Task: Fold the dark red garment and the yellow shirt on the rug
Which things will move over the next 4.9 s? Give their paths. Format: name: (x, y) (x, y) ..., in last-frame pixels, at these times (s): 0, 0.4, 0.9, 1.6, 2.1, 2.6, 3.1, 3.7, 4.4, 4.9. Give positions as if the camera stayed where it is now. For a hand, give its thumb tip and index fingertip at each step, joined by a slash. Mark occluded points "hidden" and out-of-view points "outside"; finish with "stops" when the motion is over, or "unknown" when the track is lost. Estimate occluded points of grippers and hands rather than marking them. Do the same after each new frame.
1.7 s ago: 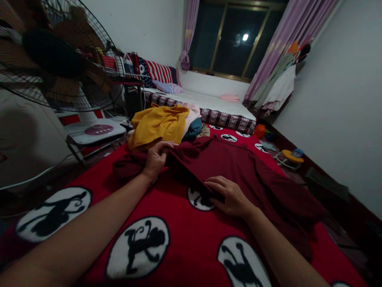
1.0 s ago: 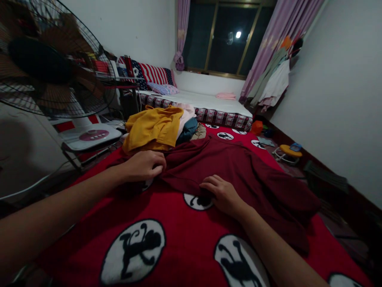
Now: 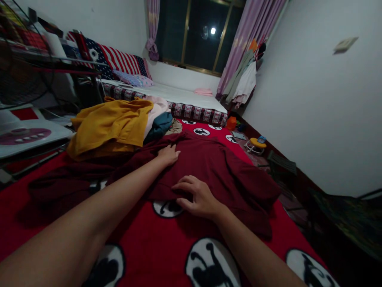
dark red sweatshirt: (204, 165) (203, 171) (208, 172) (204, 173) (206, 172) (209, 173) (201, 166) (197, 167) (204, 167) (222, 171)
left hand: (179, 151)/(175, 145) (182, 152)/(177, 145) (190, 160)/(188, 151) (191, 161)/(189, 151) (189, 161)/(188, 153) (192, 169)/(189, 155) (190, 165)/(192, 159) (156, 185)/(164, 180) (96, 127)/(80, 133) (236, 109)/(236, 111)
right hand: (179, 199)/(171, 190) (223, 166)/(225, 159) (233, 160)/(234, 159) (222, 150)/(225, 147) (249, 225)/(240, 207) (270, 229)/(255, 220) (199, 171)/(196, 167) (191, 173)/(192, 162) (191, 173)/(191, 165) (193, 177)/(192, 180)

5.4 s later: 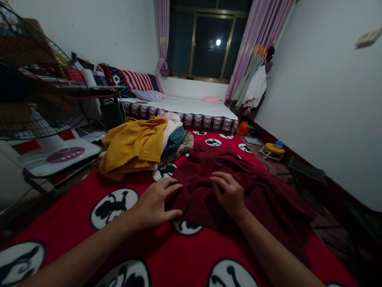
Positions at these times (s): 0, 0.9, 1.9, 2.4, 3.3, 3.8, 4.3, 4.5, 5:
dark red sweatshirt: (234, 183) (231, 186) (211, 174) (223, 186) (226, 187) (222, 184) (226, 187) (225, 187) (222, 187)
left hand: (180, 214)/(184, 187) (179, 201)/(187, 197) (171, 187)/(180, 180) (175, 186)/(183, 180) (211, 164)/(208, 167) (201, 161)/(206, 160) (211, 171)/(212, 173) (201, 163)/(207, 159) (202, 164)/(207, 158)
right hand: (217, 181)/(211, 179) (245, 182)/(255, 188) unknown

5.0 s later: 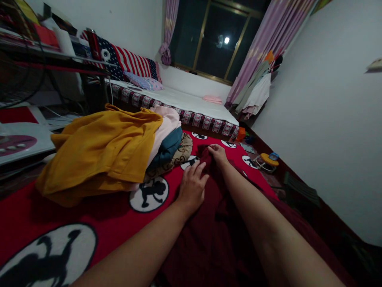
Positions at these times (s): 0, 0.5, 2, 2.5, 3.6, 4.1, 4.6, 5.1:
dark red sweatshirt: (226, 219) (219, 216) (242, 228) (257, 236) (265, 247) (265, 247) (243, 238) (234, 235)
left hand: (202, 184)/(209, 176) (207, 192)/(208, 178) (208, 189)/(205, 174) (189, 238)/(196, 208) (189, 213)/(181, 222) (194, 242)/(199, 244) (192, 251)/(202, 233) outside/(210, 282)
right hand: (207, 145)/(208, 147) (197, 144)/(199, 150) (221, 205)/(213, 202) (211, 285)/(196, 261) (181, 268)/(181, 259) (207, 265)/(202, 269) (217, 178)/(221, 172) (223, 172)/(221, 168)

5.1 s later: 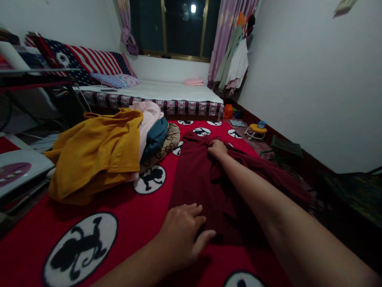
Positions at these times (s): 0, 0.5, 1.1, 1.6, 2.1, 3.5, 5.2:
dark red sweatshirt: (224, 191) (223, 189) (217, 187) (219, 190) (231, 191) (237, 191) (241, 180)
left hand: (212, 229)/(208, 222) (209, 178)/(205, 165) (210, 179)/(206, 165) (195, 164)/(191, 153) (201, 172)/(202, 162) (195, 161)/(197, 156) unknown
right hand: (211, 148)/(209, 145) (196, 139)/(197, 137) (186, 132)/(187, 133) (190, 137)/(188, 136) (238, 160)/(243, 158) (248, 118)/(252, 115) (219, 164)/(210, 161)

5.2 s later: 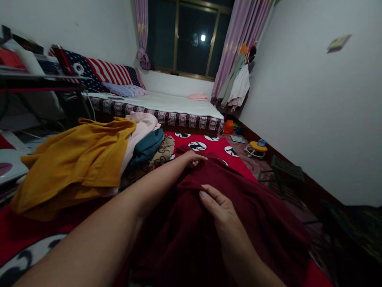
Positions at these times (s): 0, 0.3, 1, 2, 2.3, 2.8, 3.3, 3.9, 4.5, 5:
dark red sweatshirt: (222, 214) (221, 214) (219, 217) (207, 220) (205, 215) (203, 211) (197, 209) (215, 219) (213, 226) (212, 220)
right hand: (199, 191)/(193, 185) (192, 198)/(184, 197) (176, 242)/(175, 240) (188, 152)/(184, 152) (182, 156)/(179, 155) (187, 153)/(186, 152) unknown

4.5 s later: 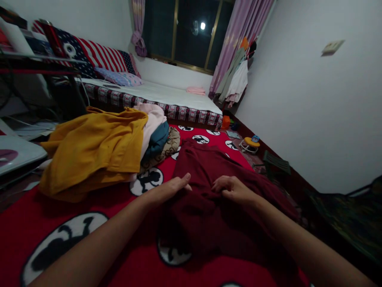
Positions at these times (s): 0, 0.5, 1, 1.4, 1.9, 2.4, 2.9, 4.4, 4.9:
dark red sweatshirt: (224, 204) (220, 202) (220, 202) (220, 200) (218, 202) (226, 196) (232, 201) (239, 206) (226, 198)
left hand: (193, 176)/(191, 197) (201, 203)/(206, 193) (200, 202)/(202, 200) (201, 204)/(203, 204) (201, 199)/(204, 202) (199, 196)/(201, 197) (164, 232)/(184, 216) (196, 238)/(195, 233) (188, 184)/(181, 171)
right hand: (224, 188)/(216, 189) (198, 161)/(199, 161) (199, 162)/(198, 162) (202, 153)/(202, 155) (193, 150)/(193, 149) (227, 200)/(213, 188) (220, 226)/(200, 222) (215, 229)/(205, 220) (212, 193)/(216, 179)

